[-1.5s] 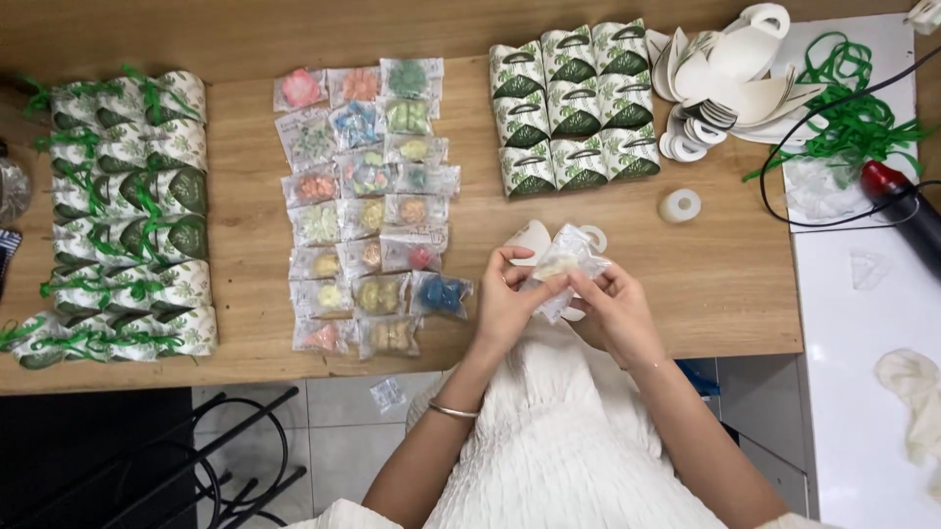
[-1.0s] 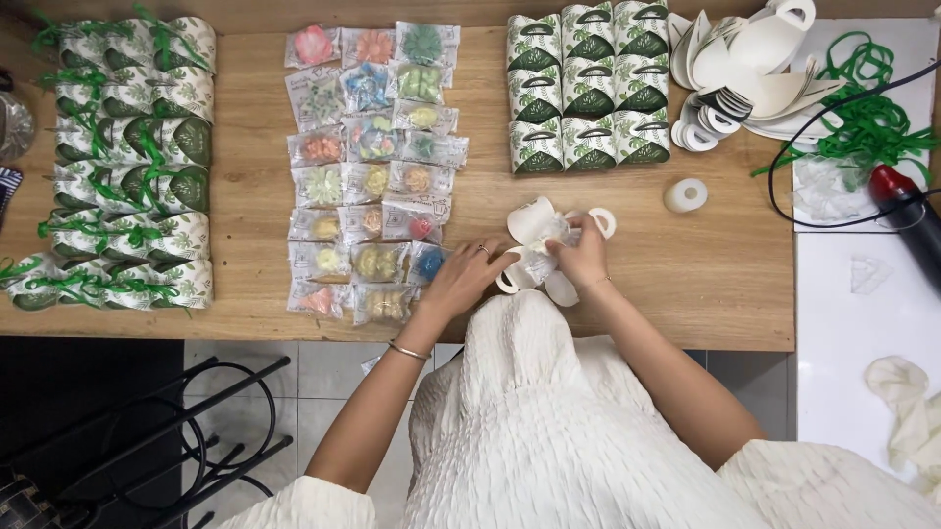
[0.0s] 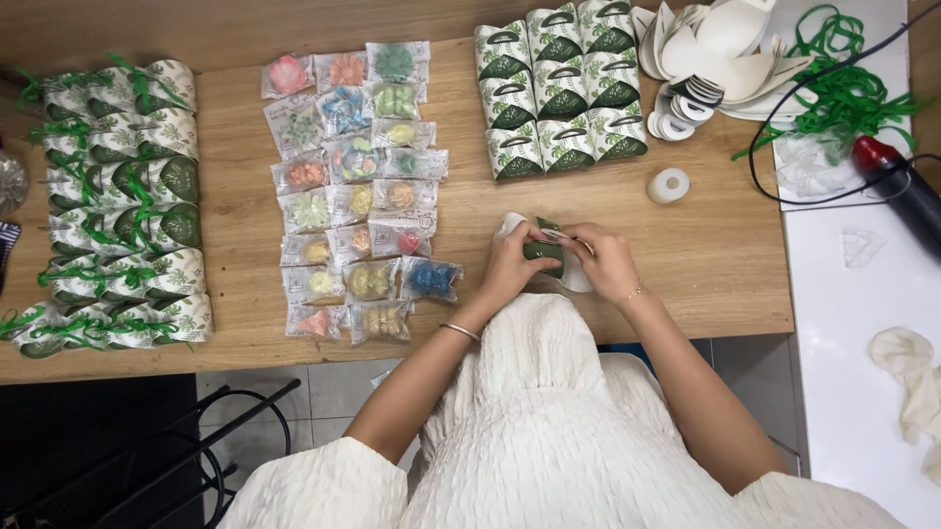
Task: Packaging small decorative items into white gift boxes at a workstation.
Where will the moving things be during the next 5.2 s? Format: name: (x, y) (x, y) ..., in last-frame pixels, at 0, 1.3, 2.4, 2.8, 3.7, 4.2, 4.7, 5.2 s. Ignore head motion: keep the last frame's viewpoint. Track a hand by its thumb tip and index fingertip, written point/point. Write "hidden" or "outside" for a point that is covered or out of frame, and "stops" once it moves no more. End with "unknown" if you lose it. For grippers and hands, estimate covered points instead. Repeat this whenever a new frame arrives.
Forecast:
white and green leaf-print gift box: (543, 253) (527, 253) (539, 255) (529, 252) (517, 197) (499, 196) stops
white and green leaf-print gift box: hidden hidden hidden hidden hidden (717, 42) (729, 43) (557, 216)
left hand: (559, 266)/(543, 241) (521, 256)/(519, 243) (518, 257)/(516, 246) (518, 258)/(520, 244) (479, 306)/(466, 277) (482, 314)/(477, 293) (482, 317)/(479, 298) (425, 287)/(418, 275)
right hand: (564, 244)/(562, 234) (539, 248)/(536, 242) (562, 273)/(570, 226) (536, 264)/(538, 248) (521, 194)/(520, 181) (717, 100)/(714, 67) (757, 49)/(757, 51) (577, 271)/(571, 262)

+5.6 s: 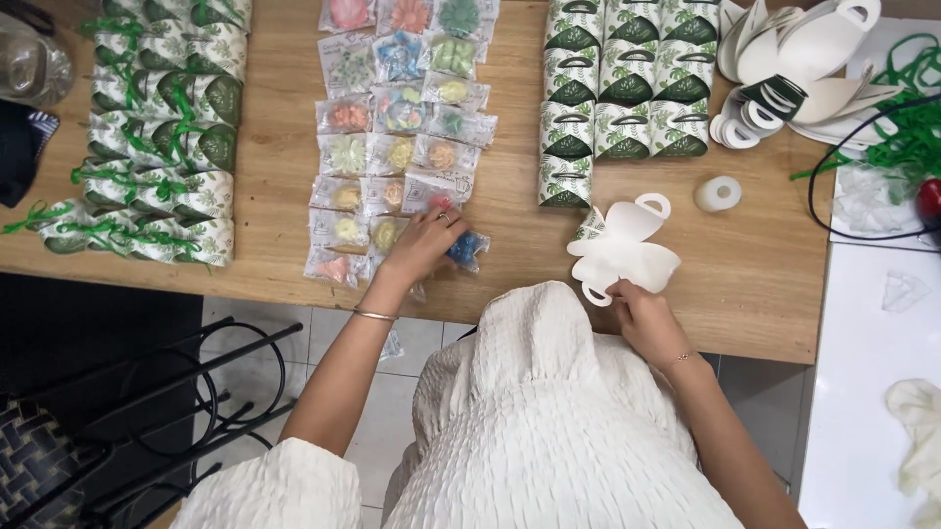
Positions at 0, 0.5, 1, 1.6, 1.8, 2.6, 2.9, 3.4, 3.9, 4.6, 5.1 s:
white and green leaf-print gift box: (622, 253) (626, 240) (648, 235) (625, 243) (620, 245) (623, 243) (615, 251) stops
clear packet with blue ornament: (465, 248) (514, 237) (609, 280) (615, 240) (611, 245) (606, 248) (607, 237) hidden hidden hidden hidden
left hand: (452, 265)/(465, 228) (529, 267)/(509, 221) (639, 304)/(603, 230) (573, 274)/(596, 249) (575, 276)/(603, 256) (593, 278)/(610, 255) (606, 267)/(595, 249) (603, 265)/(599, 237) (588, 245)/(591, 218) (603, 257)/(612, 238) (605, 261)/(616, 241)
right hand: (618, 304)/(610, 292) (622, 271)/(628, 247) (629, 285)/(624, 261) (623, 232)/(630, 208) (619, 234)/(624, 217) (637, 211)/(656, 187) (632, 240)/(633, 228) (630, 253)/(633, 244) (622, 254)/(621, 247) (621, 254)/(622, 243) (626, 252)/(626, 237)

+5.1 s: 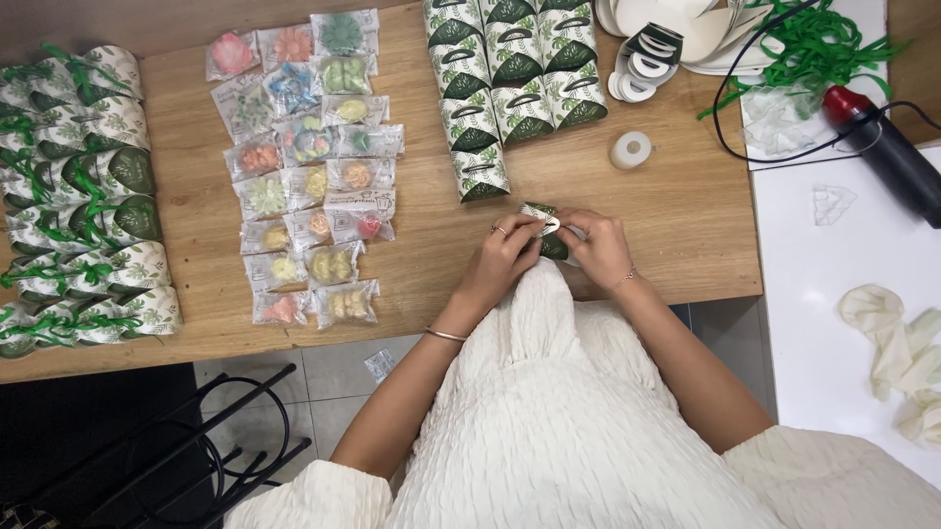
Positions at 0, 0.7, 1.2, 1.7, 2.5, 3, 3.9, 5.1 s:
white and green leaf-print gift box: (544, 232) (551, 234) (552, 234) (548, 231) (549, 238) (547, 245) (536, 184) (525, 163)
left hand: (537, 244)/(542, 224) (538, 235)/(535, 228) (535, 238)/(535, 228) (536, 239)/(534, 218) (541, 239)/(543, 235) (541, 249)/(541, 247) (476, 258)/(475, 256) (439, 298)/(437, 289)
right hand: (559, 231)/(556, 217) (558, 245)/(559, 226) (564, 250)/(579, 213) (549, 240)/(550, 226) (550, 243)/(552, 238) (552, 247)/(552, 242) (548, 183)/(548, 180) (696, 34)/(710, 28)

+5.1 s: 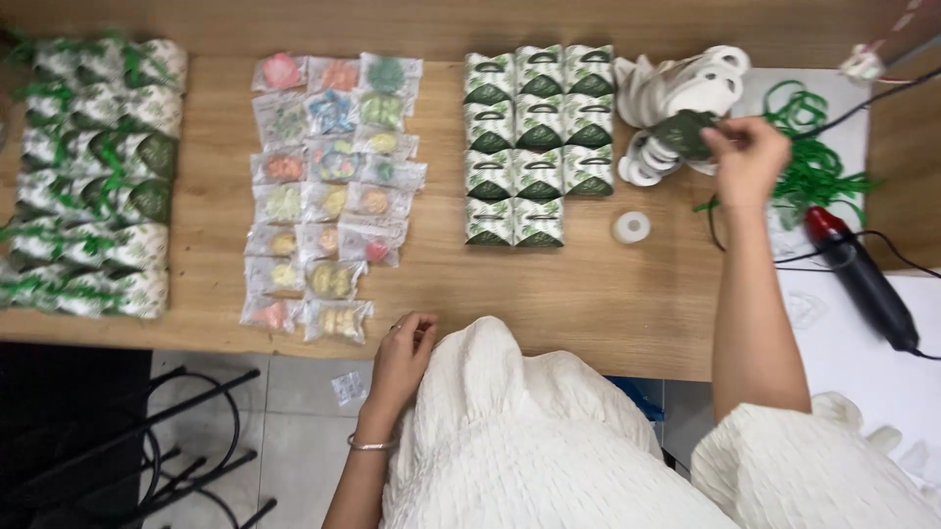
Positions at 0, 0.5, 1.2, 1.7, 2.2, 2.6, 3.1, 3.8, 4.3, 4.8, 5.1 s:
white and green leaf-print gift box: (694, 115) (701, 106) (573, 213) (472, 285) (452, 265) (455, 275) (453, 270) (454, 274) (449, 274) (455, 273) (457, 277)
clear packet with pink-red ornament: (373, 248) (373, 248) (373, 248) (389, 233) (459, 290) (461, 274) (446, 269) hidden hidden hidden hidden
left hand: (431, 328)/(429, 319) (427, 319)/(427, 313) (393, 266)/(402, 224) (408, 251)/(398, 220) (486, 306)/(453, 265) (442, 326)/(450, 298) (446, 316)/(459, 295) (461, 290)/(452, 283) (432, 298)/(419, 277) (444, 285)/(436, 260) (443, 278)/(441, 270)
right hand: (707, 133)/(719, 132) (706, 140)/(716, 138) (578, 294)/(578, 286) (499, 350)/(495, 319) (489, 277)/(488, 263) (477, 258)/(479, 255) (459, 230)/(466, 215) (470, 272)/(464, 264) (464, 272)/(466, 267) (467, 270)/(461, 262) (470, 279)/(462, 263)

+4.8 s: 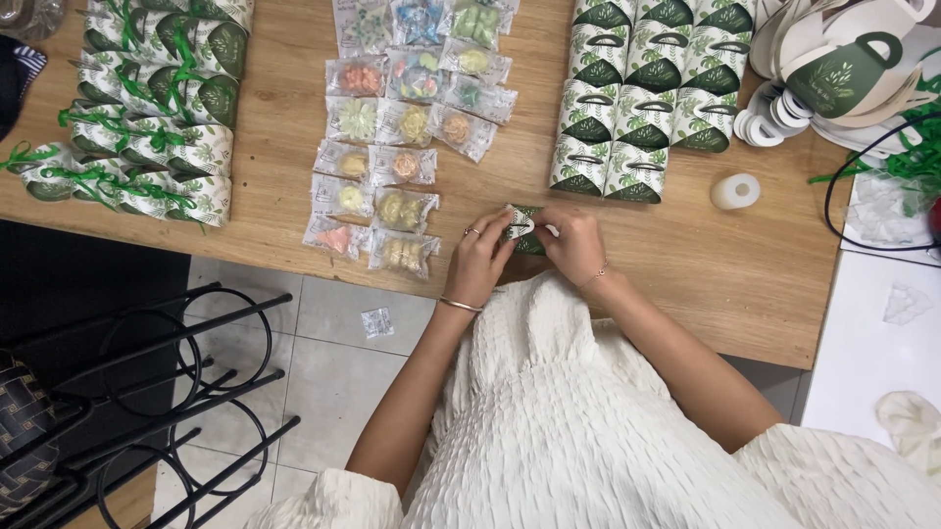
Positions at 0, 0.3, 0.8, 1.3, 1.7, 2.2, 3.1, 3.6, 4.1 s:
white and green leaf-print gift box: (522, 229) (523, 235) (542, 234) (528, 231) (519, 230) (706, 179) (690, 171) stops
white and green leaf-print gift box: (840, 73) (840, 73) (840, 73) (840, 73) (840, 73) (840, 73) (888, 37) (614, 190) (549, 229)
left hand: (515, 241)/(510, 213) (515, 234)/(515, 225) (514, 237)/(512, 229) (512, 239)/(516, 226) (518, 250)/(513, 215) (508, 259)/(507, 240) (565, 271)/(575, 252) (498, 226)/(499, 212) (450, 129)/(462, 92)
right hand: (538, 228)/(534, 218) (541, 237)/(536, 219) (563, 244)/(576, 205) (540, 252)/(542, 221) (520, 236)/(523, 228) (742, 177)/(748, 172) (872, 66)/(889, 61) (620, 261)/(613, 250) (573, 285)/(549, 260)

